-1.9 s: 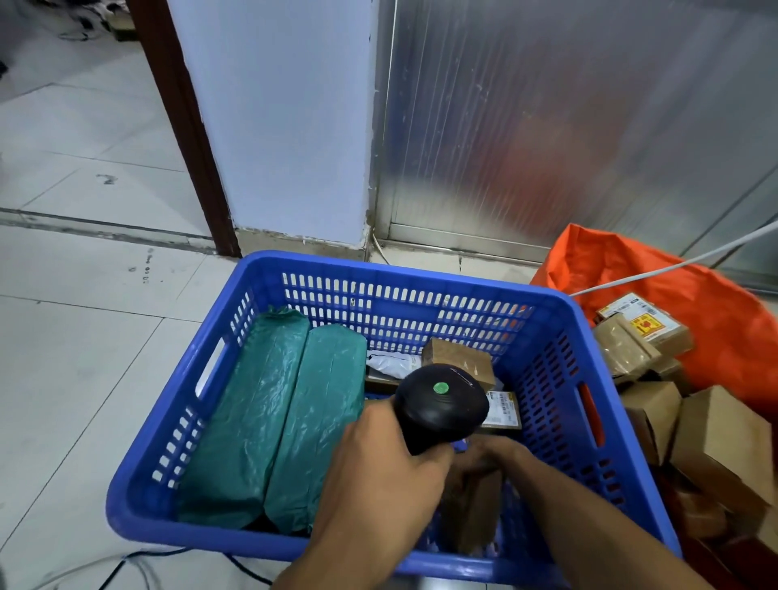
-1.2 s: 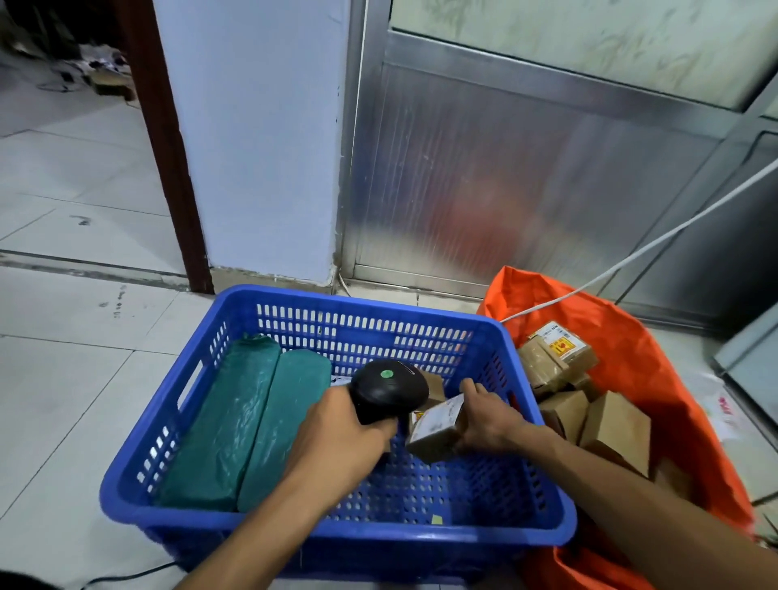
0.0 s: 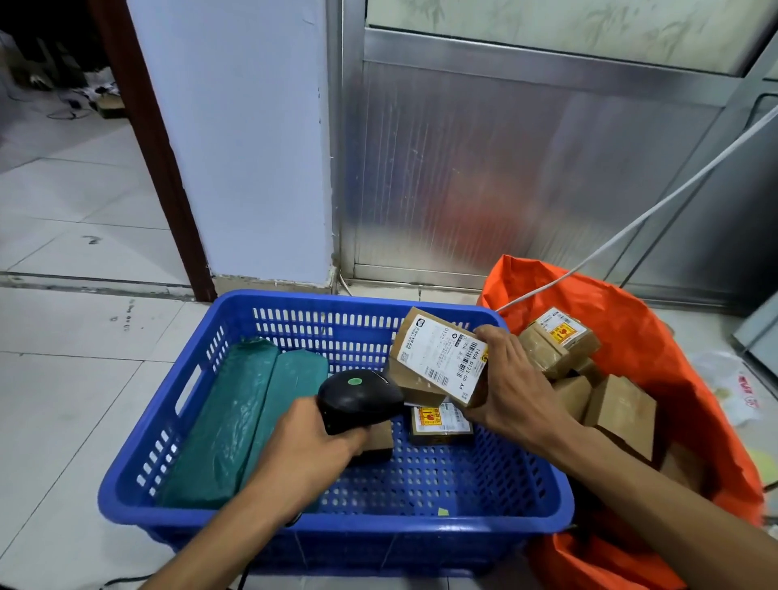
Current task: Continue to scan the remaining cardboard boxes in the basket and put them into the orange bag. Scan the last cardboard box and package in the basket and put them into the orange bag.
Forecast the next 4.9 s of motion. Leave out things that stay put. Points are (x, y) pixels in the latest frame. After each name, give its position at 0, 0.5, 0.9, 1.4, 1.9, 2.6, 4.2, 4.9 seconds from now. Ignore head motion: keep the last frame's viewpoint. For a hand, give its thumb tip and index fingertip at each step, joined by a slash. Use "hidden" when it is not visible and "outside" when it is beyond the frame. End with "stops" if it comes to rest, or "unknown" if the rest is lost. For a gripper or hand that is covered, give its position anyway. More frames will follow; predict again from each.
black handheld barcode scanner: (359, 398) (379, 416) (377, 418) (378, 417) (370, 417) (374, 423) (377, 419) (363, 407)
cardboard box with white shipping label: (438, 360) (430, 381) (427, 389) (432, 381) (502, 341) (634, 361) (600, 371) (600, 371)
left hand: (370, 433)/(366, 427) (386, 451)/(384, 449) (384, 454)/(381, 449) (382, 458)/(384, 453) (382, 453)/(374, 459) (375, 466)/(373, 470) (382, 453)/(378, 441) (383, 438)/(383, 406)
right hand: (455, 411)/(472, 334) (449, 436)/(459, 359) (438, 444)/(452, 362) (449, 427)/(463, 354) (512, 377)/(542, 319) (616, 367)/(693, 352) (518, 360)/(511, 340) (414, 389)/(434, 396)

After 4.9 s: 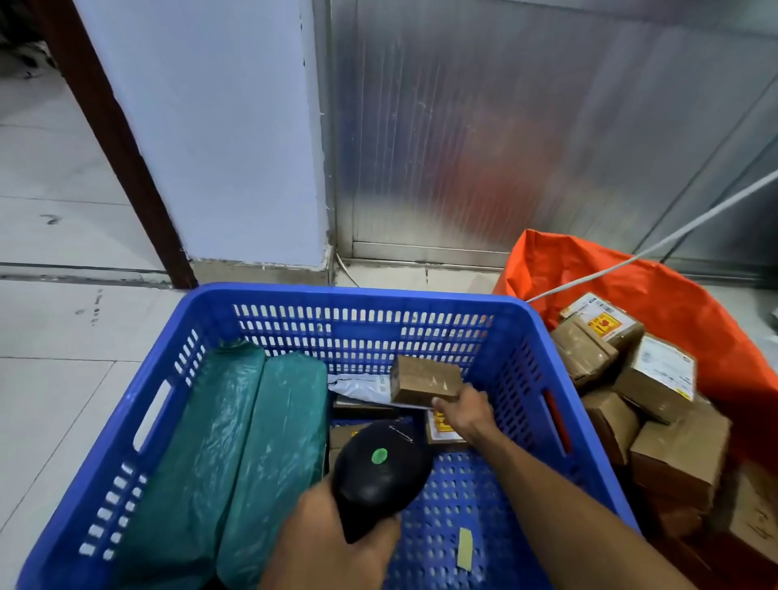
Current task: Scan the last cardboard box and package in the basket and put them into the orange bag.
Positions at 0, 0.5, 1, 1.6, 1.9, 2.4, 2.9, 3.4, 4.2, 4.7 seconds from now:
black handheld barcode scanner: (381, 474) hidden hidden (374, 463) (373, 466) (385, 474) (379, 484) (384, 490) (386, 497) (387, 498)
cardboard box with handwritten numbers: (427, 381) hidden hidden (466, 384) (505, 394) (566, 445) (520, 482) (513, 492) (517, 496) (518, 498)

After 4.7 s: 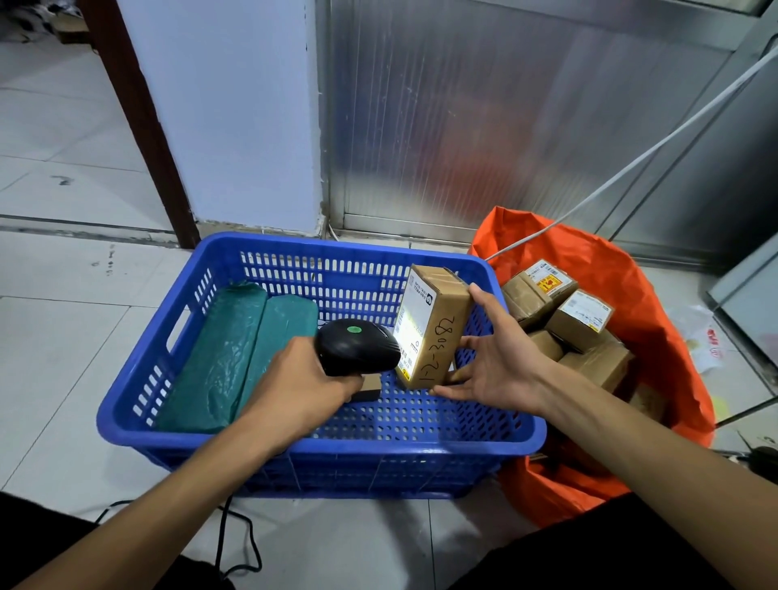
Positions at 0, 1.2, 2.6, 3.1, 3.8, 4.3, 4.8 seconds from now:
black handheld barcode scanner: (356, 347) (338, 326) (320, 325) (338, 319) (375, 287) (389, 278) (381, 284)
cardboard box with handwritten numbers: (430, 327) (432, 335) (437, 297) (472, 278) (521, 266) (606, 292) (659, 373)
left hand: (359, 380)/(352, 375) (344, 357)/(341, 349) (341, 357)/(341, 359) (350, 353)/(351, 352) (381, 314)/(383, 315) (398, 304)/(396, 304) (390, 310)/(387, 311)
right hand: (466, 290)/(434, 342) (467, 295)/(441, 349) (489, 272)/(436, 310) (500, 254)/(476, 278) (522, 246)/(529, 271) (592, 268)/(620, 296) (655, 328)/(654, 377)

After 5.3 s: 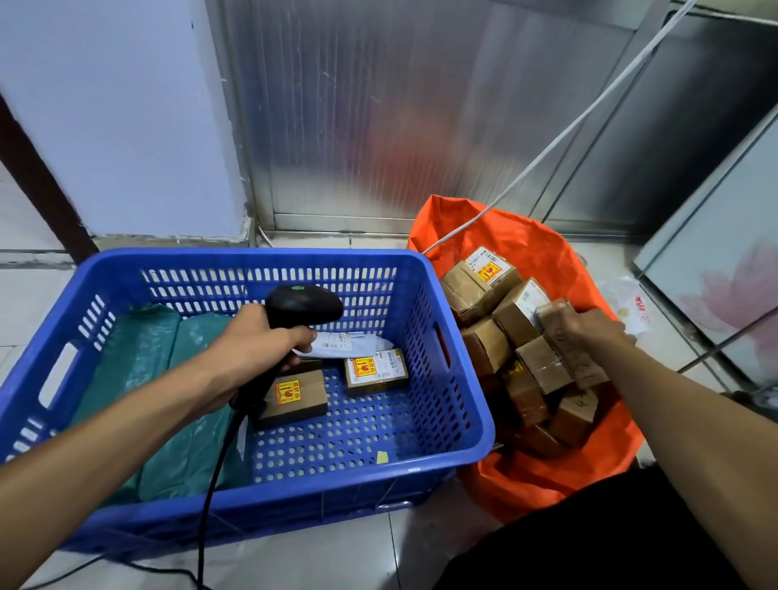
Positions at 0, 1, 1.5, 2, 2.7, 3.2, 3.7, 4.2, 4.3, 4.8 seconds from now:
black handheld barcode scanner: (301, 307) (274, 330) (252, 329) (256, 319) (274, 299) (301, 302) (320, 307) (313, 312) (311, 312) (316, 324)
cardboard box with two yellow stickers: (292, 398) (292, 398) (290, 403) (296, 403) (323, 371) (365, 346) (398, 314) (386, 299) stops
left hand: (311, 335)/(310, 332) (282, 359)/(282, 366) (263, 350)/(263, 359) (266, 340)/(267, 351) (278, 331)/(281, 333) (306, 336)/(299, 339) (326, 347)/(326, 333) (319, 352)/(321, 345) (318, 352)/(322, 344) (320, 357)/(320, 359)
right hand: (559, 300)/(589, 322) (332, 410)/(338, 395) (304, 410)/(300, 376) (311, 431)/(324, 377) (341, 399)/(352, 357) (384, 375)/(400, 324) (419, 297)/(417, 321) (416, 283)/(405, 312) (418, 285)/(405, 314) (422, 288)/(403, 315)

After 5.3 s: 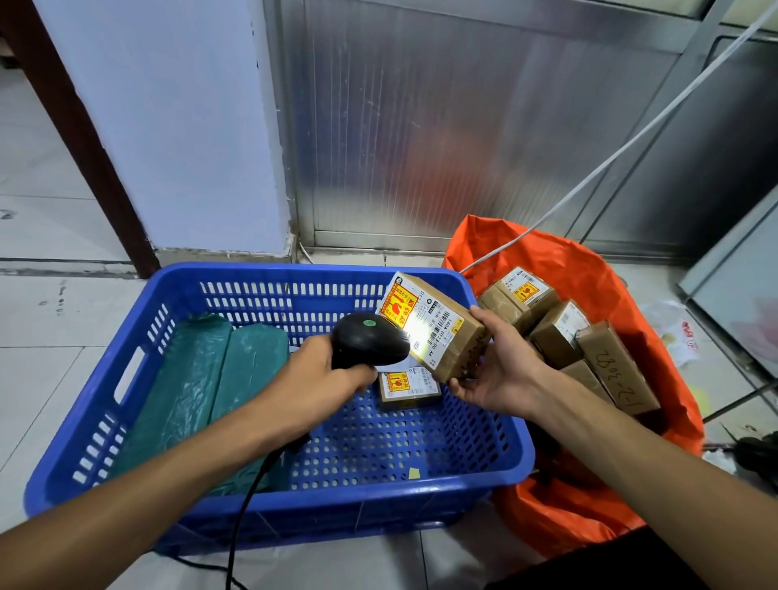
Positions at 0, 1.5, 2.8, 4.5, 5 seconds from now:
black handheld barcode scanner: (368, 339) (368, 346) (357, 353) hidden hidden
cardboard box with two yellow stickers: (433, 326) (439, 336) (557, 289) (505, 284) (501, 269)
left hand: (370, 374)/(370, 377) (361, 381)/(366, 381) (354, 385)/(348, 384) unknown
right hand: (465, 311)/(443, 334) (469, 319)/(453, 342) (551, 300)/(583, 289) (479, 329)/(507, 286) (502, 294)/(512, 277)

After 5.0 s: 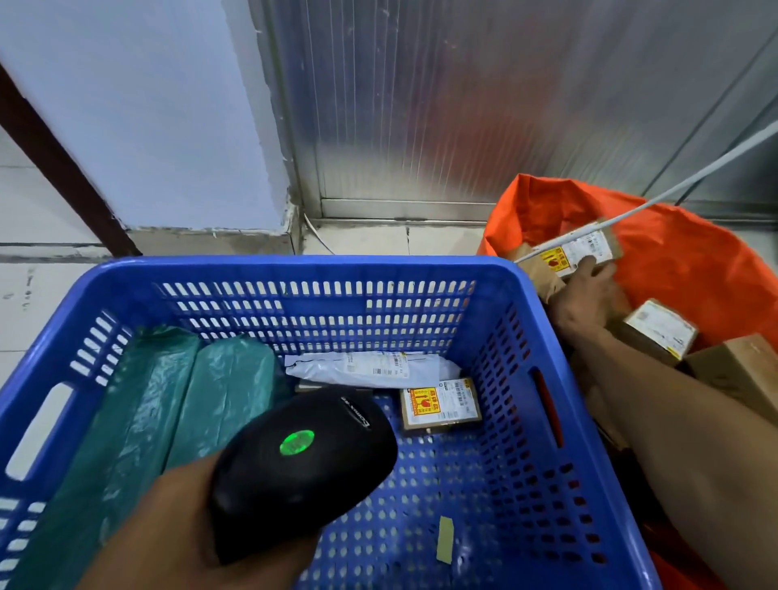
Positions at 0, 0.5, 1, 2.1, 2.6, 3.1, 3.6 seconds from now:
black handheld barcode scanner: hidden (252, 470) (214, 401) (246, 395) (239, 375) (211, 399) (213, 476)
small flat box with yellow sticker: (439, 404) (439, 404) (431, 408) (412, 511) stops
white plastic mailer package: (371, 369) (371, 369) (371, 369) (365, 384) (368, 383) (395, 379) (435, 449)
right hand: (575, 292)/(591, 267) (567, 291)/(553, 288) (444, 418)/(442, 384) (383, 424)/(396, 387) (415, 404)/(414, 379) (465, 402)/(464, 350) (521, 441)/(512, 352)

